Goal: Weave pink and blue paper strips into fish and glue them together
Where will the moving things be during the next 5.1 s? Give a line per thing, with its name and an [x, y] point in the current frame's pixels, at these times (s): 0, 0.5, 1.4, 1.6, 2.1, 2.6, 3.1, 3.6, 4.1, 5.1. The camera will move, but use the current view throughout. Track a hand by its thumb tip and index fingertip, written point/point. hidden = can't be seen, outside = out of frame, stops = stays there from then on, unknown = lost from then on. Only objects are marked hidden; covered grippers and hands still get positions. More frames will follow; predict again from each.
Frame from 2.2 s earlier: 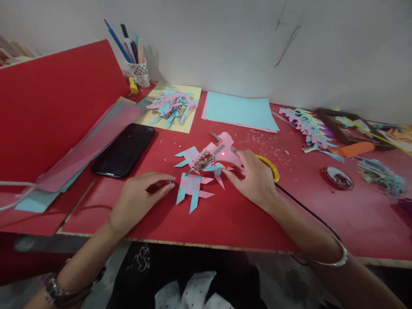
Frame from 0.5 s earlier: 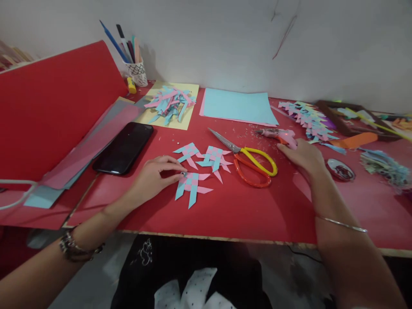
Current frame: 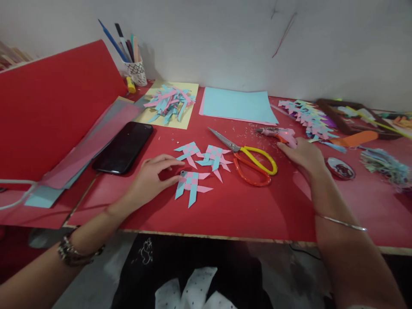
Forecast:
pink and blue woven paper fish: [191, 183] [191, 183] [191, 183] [191, 183] [191, 183] [191, 182] [182, 162] [183, 162] [175, 149] [164, 130]
small googly eye: [183, 174] [183, 176] [184, 177] [185, 177] [182, 178] [183, 176] [169, 159] [171, 158] hidden hidden
left hand: [186, 176]/[184, 166] [181, 178]/[182, 173] [180, 180]/[186, 181] [182, 182]/[183, 169] [185, 184]/[178, 177] [185, 180]/[182, 164] [177, 165]/[172, 149] [175, 163]/[173, 164] unknown

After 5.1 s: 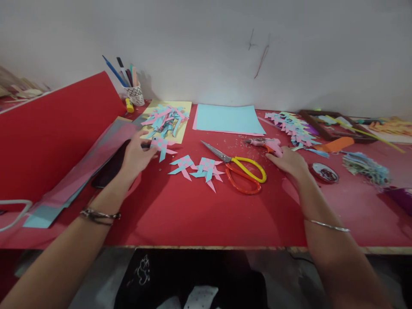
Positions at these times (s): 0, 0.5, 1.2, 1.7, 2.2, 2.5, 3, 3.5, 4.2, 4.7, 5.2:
pink hot glue gun: [269, 144] [269, 145] [276, 135] [281, 127] [230, 140] [205, 158] [204, 161] [203, 160] [205, 156] [220, 147] [222, 145]
pink and blue woven paper fish: [184, 164] [184, 164] [181, 176] [183, 181] stops
left hand: [156, 147]/[151, 132] [173, 163]/[178, 158] [190, 210]/[187, 187] [194, 223]/[186, 189] [182, 213]/[178, 189] [180, 212]/[179, 191] [178, 210]/[179, 189] [178, 211]/[179, 190] [178, 210]/[178, 190] [160, 169]/[160, 169] [160, 167]/[159, 172]

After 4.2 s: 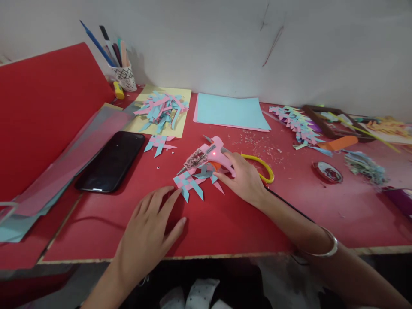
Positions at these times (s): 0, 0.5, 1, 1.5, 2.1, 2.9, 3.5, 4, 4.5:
pink hot glue gun: [210, 154] [227, 144] stops
small googly eye: [158, 167] [158, 168] [158, 168] [171, 173] [178, 177] stops
left hand: [180, 215]/[180, 192] [158, 168]/[158, 167] [158, 165]/[157, 170] [171, 172]/[169, 174] [178, 178]/[177, 180] [174, 179]/[177, 179] [171, 179]/[176, 179] stops
right hand: [214, 171]/[218, 154] [228, 162]/[233, 152] [231, 161]/[238, 155] [231, 161]/[239, 159] [230, 162]/[239, 160] stops

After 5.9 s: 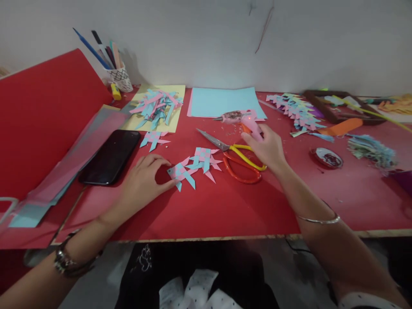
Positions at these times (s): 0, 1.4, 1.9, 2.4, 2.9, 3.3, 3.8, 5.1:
pink hot glue gun: [245, 119] [261, 130] [261, 130] [262, 131] [264, 130] [278, 120] [269, 116] [212, 148]
pink and blue woven paper fish: [179, 173] [144, 145] [141, 148] [141, 151] stops
pink and blue woven paper fish: [203, 157] [203, 157] [203, 157] [200, 155] [197, 142] [169, 182] [181, 185] [192, 173]
left hand: [177, 178]/[170, 168] [136, 141]/[130, 126] [140, 142]/[133, 126] [196, 158]/[190, 142] [191, 139]/[194, 129] [163, 175]/[158, 160] [176, 205]/[181, 196] [189, 203]/[192, 182]
right hand: [243, 134]/[250, 136] [259, 141]/[268, 143] [257, 143]/[267, 141] [268, 141]/[268, 137] [271, 139]/[271, 136] [281, 133]/[283, 127] [274, 130]/[276, 123] [220, 159]/[220, 148]

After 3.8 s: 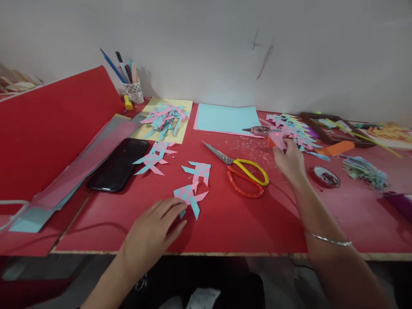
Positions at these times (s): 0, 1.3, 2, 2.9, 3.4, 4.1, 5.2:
pink hot glue gun: [270, 135] [217, 161] [216, 161] [216, 161] [215, 161] [240, 142] [242, 142]
pink and blue woven paper fish: [187, 196] [198, 184] stops
small googly eye: [173, 157] [173, 157] [173, 157] [173, 157] [173, 157] hidden [187, 171]
left hand: [181, 216]/[186, 207] [193, 214]/[197, 194] [193, 215]/[197, 195] [193, 214]/[197, 194] [192, 214]/[196, 195] [159, 155]/[157, 159] [186, 171]/[183, 174]
right hand: [275, 148]/[277, 141] [225, 173]/[224, 161] [225, 172]/[224, 162] [223, 174]/[225, 161] [222, 172]/[225, 161] [236, 158]/[246, 147] [236, 158]/[246, 146]

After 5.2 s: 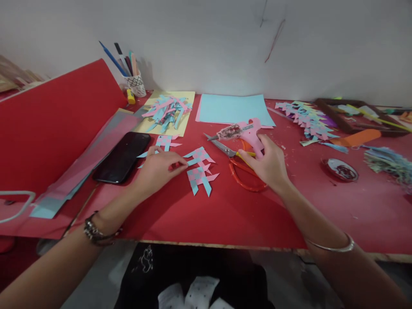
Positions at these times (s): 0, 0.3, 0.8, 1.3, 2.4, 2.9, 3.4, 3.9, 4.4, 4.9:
small googly eye: [187, 164] [189, 171] [190, 172] [189, 172] [190, 172] [188, 171] [188, 171] [192, 173] [191, 169] hidden
left hand: [186, 164]/[184, 167] [187, 170]/[186, 173] [186, 170]/[187, 174] [185, 172]/[187, 174] [186, 173]/[188, 172] [186, 170]/[186, 173] [187, 169]/[185, 174] [189, 171]/[190, 175] [189, 170]/[189, 169] [190, 173]/[188, 163]

